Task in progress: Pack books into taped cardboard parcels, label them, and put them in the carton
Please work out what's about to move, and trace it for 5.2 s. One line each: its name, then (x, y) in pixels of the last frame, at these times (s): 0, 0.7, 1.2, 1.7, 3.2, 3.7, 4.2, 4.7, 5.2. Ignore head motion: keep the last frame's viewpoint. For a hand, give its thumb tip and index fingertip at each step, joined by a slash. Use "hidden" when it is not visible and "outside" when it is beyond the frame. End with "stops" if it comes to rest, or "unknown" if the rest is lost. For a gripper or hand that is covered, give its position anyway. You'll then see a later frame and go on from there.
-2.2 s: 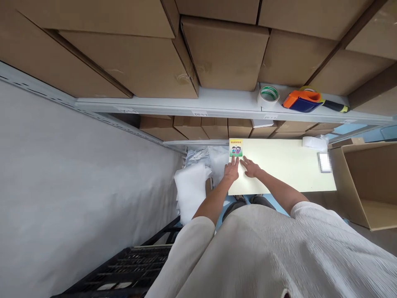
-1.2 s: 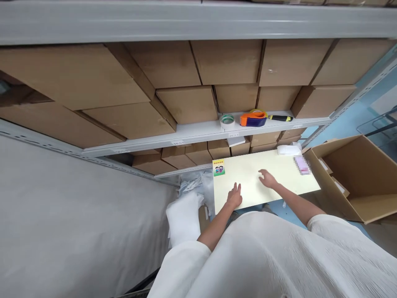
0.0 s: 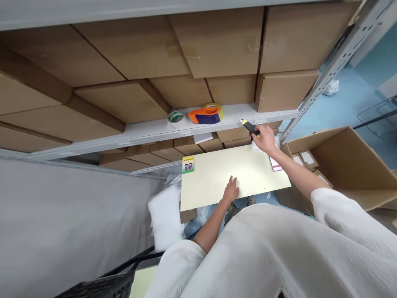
black and yellow utility knife: (251, 128) (267, 171) (268, 173) stops
orange and blue tape dispenser: (206, 115) (206, 115) (206, 115) (206, 115) (255, 171) (256, 171) (254, 168) (255, 171) (255, 171)
left hand: (237, 188)/(236, 178) (239, 196)/(239, 188) (236, 192)/(237, 185) (220, 187)/(222, 180) (229, 196)/(232, 188) (231, 195)/(233, 188) (229, 188)/(230, 181) (214, 203)/(213, 194) (188, 222)/(183, 213)
right hand: (253, 135)/(254, 130) (267, 175)/(267, 171) (258, 167)/(256, 164) (214, 128)/(213, 117) (252, 176)/(253, 172) (252, 178)/(253, 172) (252, 167)/(253, 167) (229, 176)/(229, 178) (192, 196)/(194, 196)

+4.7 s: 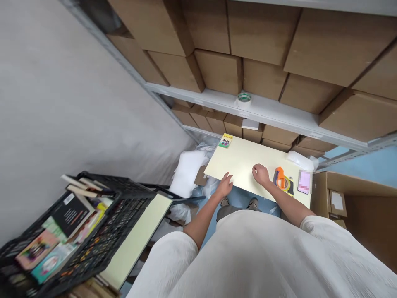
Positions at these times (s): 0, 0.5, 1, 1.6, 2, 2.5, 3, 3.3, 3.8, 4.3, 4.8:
thin white foam wrapping sheet: hidden hidden hidden hidden (204, 160) (204, 164) (186, 163) (190, 155) (221, 161) (238, 171) (237, 171)
left hand: (231, 183)/(233, 176) (205, 184)/(205, 176) (187, 183)/(186, 174) (185, 171)/(182, 166) (190, 170)/(188, 166) (191, 172)/(190, 169) (187, 167)/(186, 162) (187, 166)/(187, 159) (214, 173)/(218, 165) (228, 181)/(231, 173) (227, 180)/(229, 170)
right hand: (255, 169)/(253, 170) (220, 166)/(220, 168) (193, 164)/(195, 164) (192, 157)/(192, 156) (196, 159)/(197, 158) (196, 159)/(196, 159) (186, 155)/(186, 154) (193, 151)/(192, 150) (230, 168)/(230, 164) (248, 179)/(249, 177) (244, 181)/(244, 176)

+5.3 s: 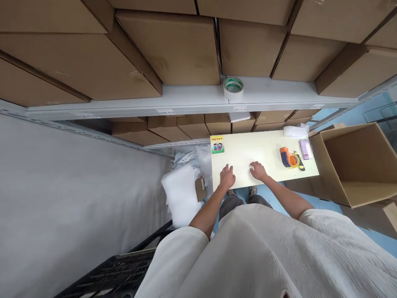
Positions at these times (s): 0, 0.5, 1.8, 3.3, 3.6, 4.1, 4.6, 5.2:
small yellow and green book: (217, 145) (217, 145) (230, 140) (248, 162) stops
thin white foam wrapping sheet: (240, 168) (240, 168) (240, 168) (240, 168) (240, 168) (250, 168) (246, 162) (245, 163)
left hand: (232, 175)/(232, 167) (225, 165)/(223, 154) (227, 170)/(226, 158) (246, 177)/(246, 167) (253, 176)/(255, 166) (250, 178)/(254, 167) (244, 173)/(245, 163) (241, 175)/(247, 166)
right hand: (251, 169)/(250, 165) (226, 152)/(226, 149) (237, 145)/(236, 144) (255, 170)/(254, 165) (264, 167)/(264, 164) (261, 166)/(264, 163) (251, 169)/(249, 165) (250, 170)/(246, 167)

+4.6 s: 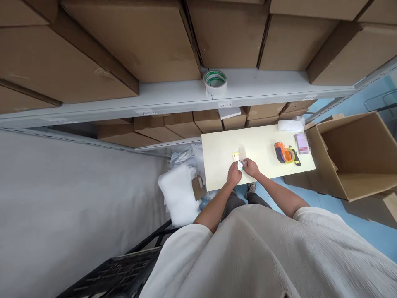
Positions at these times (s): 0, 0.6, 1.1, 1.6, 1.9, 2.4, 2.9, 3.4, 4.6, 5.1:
small yellow and green book: (238, 161) (239, 159) (240, 159) (230, 160) (227, 160) (227, 160) (239, 156) (241, 155) (244, 155) (244, 156)
black and yellow utility knife: (295, 156) (295, 156) (295, 156) (295, 156) (295, 156) (295, 156) (295, 156) (295, 156) (298, 153) (274, 148)
thin white foam wrapping sheet: (241, 159) (240, 160) (240, 160) (232, 161) (229, 162) (229, 161) (238, 157) stops
left hand: (238, 171)/(239, 161) (235, 173)/(241, 163) (241, 168)/(241, 162) (229, 164)/(231, 162) (225, 164)/(224, 161) (224, 168)/(224, 162) (238, 167)/(239, 162) (253, 162)/(254, 158) (262, 165)/(262, 162) (246, 165)/(247, 162)
right hand: (245, 167)/(243, 162) (244, 167)/(240, 165) (245, 161)/(244, 162) (235, 158)/(234, 162) (231, 163)/(230, 164) (233, 166)/(232, 164) (245, 162)/(244, 160) (282, 156)/(279, 154) (296, 159)/(297, 155) (275, 150)/(271, 149)

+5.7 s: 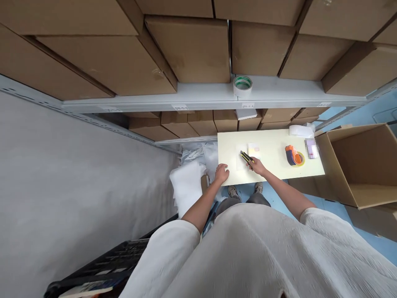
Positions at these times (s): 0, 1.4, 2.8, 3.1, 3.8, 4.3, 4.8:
black and yellow utility knife: (247, 159) (244, 168) (278, 149) (298, 113) (299, 88) (307, 89) (307, 89)
left hand: (226, 171)/(228, 167) (226, 174)/(228, 164) (244, 165)/(247, 159) (251, 164)/(253, 158) (253, 164)/(253, 160) (251, 165)/(252, 158) (253, 164)/(251, 157)
right hand: (246, 160)/(247, 160) (246, 171)/(247, 172) (280, 149)/(278, 151) (302, 117)/(299, 111) (302, 97)/(297, 94) (266, 155)/(264, 153) unknown

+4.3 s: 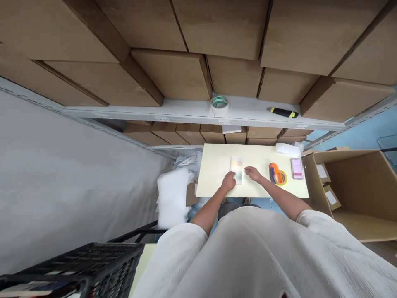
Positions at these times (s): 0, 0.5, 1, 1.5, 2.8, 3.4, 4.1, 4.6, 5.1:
small yellow and green book: (236, 171) (236, 170) (222, 172) (223, 171) (208, 158) (212, 157) stops
thin white foam wrapping sheet: (236, 171) (236, 171) (224, 172) (224, 171) (208, 158) (212, 157) stops
left hand: (233, 180)/(236, 174) (235, 180)/(235, 172) (218, 173)/(218, 168) (218, 178)/(221, 172) (210, 174)/(211, 166) (218, 178)/(219, 170) (213, 211)/(210, 200) outside outside

